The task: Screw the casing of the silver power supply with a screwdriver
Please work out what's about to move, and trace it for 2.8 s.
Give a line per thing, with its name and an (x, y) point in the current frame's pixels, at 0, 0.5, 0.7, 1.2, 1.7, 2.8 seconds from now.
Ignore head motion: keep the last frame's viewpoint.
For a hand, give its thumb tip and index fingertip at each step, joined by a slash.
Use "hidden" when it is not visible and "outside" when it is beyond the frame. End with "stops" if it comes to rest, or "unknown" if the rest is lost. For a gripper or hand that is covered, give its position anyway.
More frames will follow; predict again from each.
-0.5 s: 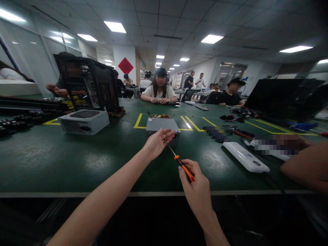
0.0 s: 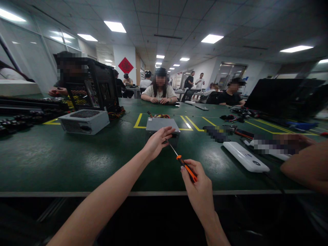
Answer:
orange and black screwdriver: (184, 165) (185, 158) (184, 157) (182, 156) (179, 154) (179, 151)
left hand: (165, 128)/(173, 128) (163, 133)/(167, 134) (165, 140)/(169, 139) (165, 141)/(169, 139) (165, 140)/(169, 138) (167, 136)/(168, 130)
right hand: (184, 168)/(185, 163) (185, 162)/(186, 158) (184, 161)/(184, 157) (183, 159)/(182, 156) (180, 161)/(180, 152) (176, 159)/(171, 157)

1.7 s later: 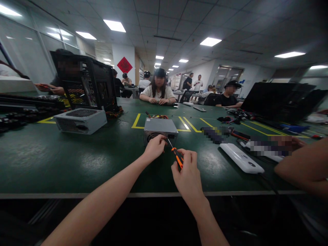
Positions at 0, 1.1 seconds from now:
left hand: (163, 141)/(167, 139) (165, 137)/(166, 131)
right hand: (178, 162)/(177, 153) (174, 159)/(168, 158)

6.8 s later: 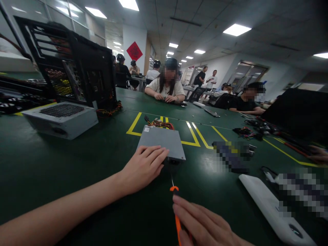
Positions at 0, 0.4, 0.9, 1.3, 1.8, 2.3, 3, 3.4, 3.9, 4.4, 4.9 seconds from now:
orange and black screwdriver: (176, 202) (179, 222) (177, 229) (183, 230) (185, 234) (181, 244) (191, 240) (185, 237) (180, 240) (173, 239) (168, 233)
silver power supply with colored wires: (161, 146) (158, 153) (157, 159) stops
left hand: (162, 166)/(169, 153) (163, 172)/(169, 160) (162, 175)/(168, 164) stops
right hand: (183, 228)/(175, 214) outside/(178, 229) outside/(180, 230) outside/(184, 231) outside/(182, 233) outside/(177, 240) outside/(189, 239) outside/(184, 236) outside/(182, 236) (172, 221)/(168, 232) (169, 217)/(163, 219)

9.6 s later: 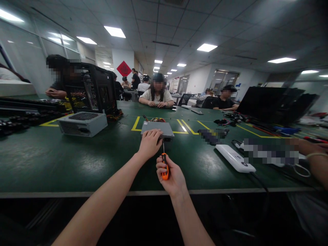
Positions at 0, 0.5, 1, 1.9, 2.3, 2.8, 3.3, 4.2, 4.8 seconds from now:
orange and black screwdriver: (165, 163) (165, 163) (166, 164) (165, 164) (165, 163) (165, 164) (167, 161) (164, 155) (167, 149)

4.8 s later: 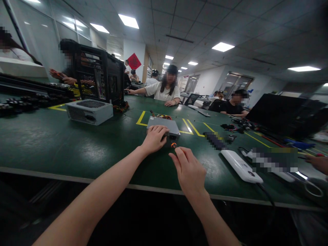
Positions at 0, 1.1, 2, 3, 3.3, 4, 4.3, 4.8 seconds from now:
right hand: (173, 157)/(173, 151) (175, 156)/(173, 148) (178, 155)/(180, 151) (177, 157)/(173, 150) (177, 157)/(172, 150) (180, 159)/(175, 152) (178, 160)/(173, 151) (179, 156)/(180, 150)

